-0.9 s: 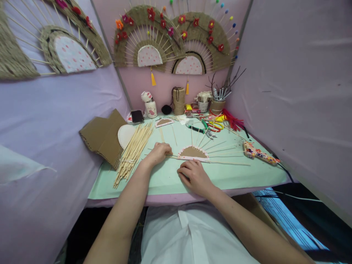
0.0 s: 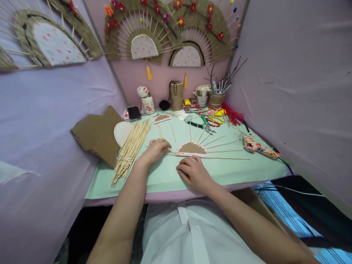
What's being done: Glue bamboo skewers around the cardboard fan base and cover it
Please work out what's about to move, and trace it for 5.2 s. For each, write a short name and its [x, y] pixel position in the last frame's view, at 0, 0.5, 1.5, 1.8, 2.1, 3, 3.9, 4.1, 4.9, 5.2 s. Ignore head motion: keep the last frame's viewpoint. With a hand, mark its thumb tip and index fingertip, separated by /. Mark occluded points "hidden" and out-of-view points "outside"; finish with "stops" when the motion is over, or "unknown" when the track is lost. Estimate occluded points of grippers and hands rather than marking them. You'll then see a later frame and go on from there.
brown clay packet: [194, 102] [194, 102] [186, 107] [182, 105] [169, 135] [164, 139] [146, 131] [142, 130] [135, 140] [139, 141]
bamboo skewer: [170, 152] [156, 148] [156, 147] [156, 144] [149, 144] [149, 144] [149, 144] [149, 144] [158, 149] [157, 149]
left hand: [167, 149]/[171, 150] [179, 151]/[179, 154] [172, 146]/[175, 151] [164, 141]/[167, 139] [167, 138]/[168, 138] [163, 142]/[165, 143] [149, 132]/[150, 135] [141, 132]/[142, 135] [133, 141]/[135, 139] [136, 143]/[138, 140]
right hand: [179, 169]/[177, 171] [185, 168]/[178, 167] [185, 107]/[189, 106] [183, 107]/[185, 109] [171, 140]/[170, 138] [166, 143]/[171, 143] [149, 132]/[153, 136] [144, 130]/[147, 134] [163, 148]/[164, 152] [163, 148]/[164, 151]

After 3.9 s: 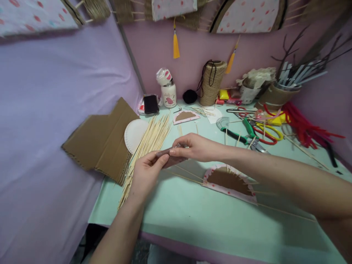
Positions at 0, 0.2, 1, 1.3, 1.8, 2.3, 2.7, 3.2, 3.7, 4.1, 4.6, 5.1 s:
brown clay packet: [165, 153] [159, 149] [149, 153] [154, 154] [157, 156] [165, 165] [163, 166] [166, 165] [168, 165] [174, 168] [174, 165] [174, 165]
bamboo skewer: [185, 172] [185, 172] [177, 168] [176, 169] [178, 170] [181, 171] [180, 173] [181, 173] [185, 175] [185, 175] [198, 180] [186, 172]
left hand: [170, 155]/[170, 153] [158, 152]/[159, 150] [146, 154]/[149, 149] [151, 155]/[153, 150] [151, 158]/[155, 153] [158, 166]/[159, 163] [152, 162]/[161, 151] [154, 161]/[161, 154] [167, 165]/[172, 147] [169, 170]/[180, 150] [195, 178]/[199, 177] [202, 181]/[200, 183]
right hand: [170, 155]/[175, 158] [162, 150]/[167, 154] [185, 167]/[186, 172] [185, 168]/[186, 172] [188, 167]/[189, 172] [192, 170]/[192, 175] [187, 171]/[192, 177] [187, 184]/[193, 179] [194, 185]/[192, 172] [209, 178]/[206, 167] [227, 191]/[220, 189] [227, 198]/[220, 194]

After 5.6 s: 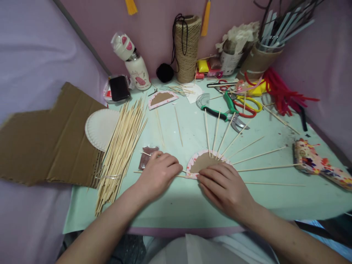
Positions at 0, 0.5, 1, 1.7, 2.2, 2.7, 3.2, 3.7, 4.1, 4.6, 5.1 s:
floral hot glue gun: [319, 164] [319, 164] [319, 164] [319, 164] [319, 164] [319, 164] [321, 158] outside [232, 183] [203, 176] [192, 177]
bamboo skewer: hidden hidden [159, 129] [159, 129] [152, 130] [169, 135] [171, 138] [168, 137] [172, 144] [164, 145] [162, 144]
left hand: [180, 169]/[180, 171] [181, 168]/[182, 168] [142, 130]/[144, 130] [158, 122]/[155, 120] [150, 112]/[148, 115] [160, 118]/[144, 100] [165, 123]/[151, 108] [162, 128]/[149, 112] [166, 137]/[157, 120] [156, 138]/[147, 126] [153, 137]/[143, 126]
right hand: [203, 182]/[197, 179] [204, 182]/[197, 179] [207, 182]/[201, 179] [210, 181]/[203, 179] [215, 180]/[208, 179] [326, 166]/[323, 155] [328, 166]/[326, 151] outside [233, 193]/[245, 200] [210, 183]/[231, 190] [201, 182]/[225, 187]

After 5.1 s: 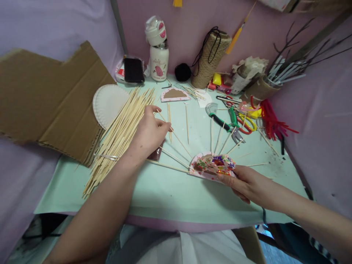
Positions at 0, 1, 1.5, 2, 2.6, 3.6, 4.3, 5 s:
floral hot glue gun: [216, 166] [212, 168] [273, 174] [314, 178] [299, 172] stops
bamboo skewer: [175, 135] [176, 136] [176, 136] [179, 138] [178, 145] [184, 153] [182, 154] [181, 154]
left hand: [168, 126]/[160, 113] [170, 128]/[164, 114] [172, 129]/[166, 115] [177, 128]/[168, 118] [174, 132]/[172, 129] [183, 148]/[180, 154] [178, 146]/[177, 155] [180, 152]/[174, 155]

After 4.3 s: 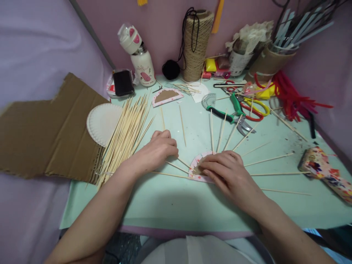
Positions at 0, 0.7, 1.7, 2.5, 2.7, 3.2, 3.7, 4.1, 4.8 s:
left hand: [173, 152]/[174, 161] [177, 158]/[170, 162] [175, 156]/[168, 162] [176, 158]/[169, 161] [176, 157]/[169, 161] [174, 154]/[167, 160] stops
right hand: [208, 169]/[199, 168] [206, 172]/[199, 170] [204, 173]/[197, 170] [189, 159]/[186, 164] [204, 151]/[201, 154] [282, 66]/[275, 71] [223, 65]/[228, 60] [219, 69]/[225, 62] [217, 77]/[219, 69]

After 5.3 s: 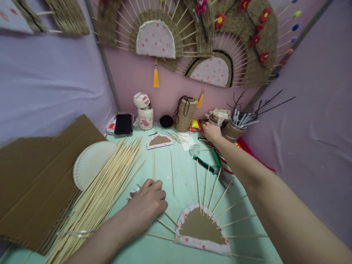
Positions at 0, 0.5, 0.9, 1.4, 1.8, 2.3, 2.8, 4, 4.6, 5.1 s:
pink clay packet: hidden [204, 124] [194, 139] [159, 173] [156, 164] [166, 161] [153, 176] [147, 182] [154, 177] [154, 177]
left hand: [165, 207]/[155, 213] [164, 207]/[155, 213] [163, 213]/[157, 215] [161, 209]/[158, 215] [161, 210]/[157, 213] [162, 210]/[157, 214] [162, 209]/[157, 215] [162, 208]/[158, 215] [164, 207]/[160, 211] [163, 204]/[165, 206]
right hand: [201, 132]/[203, 127] [206, 125]/[210, 123] [202, 136]/[203, 137] [169, 164]/[169, 164] [164, 155]/[157, 151] [169, 155]/[167, 159] [160, 168]/[155, 168] [156, 175]/[155, 176] [163, 171]/[161, 172] [189, 179]/[189, 181]

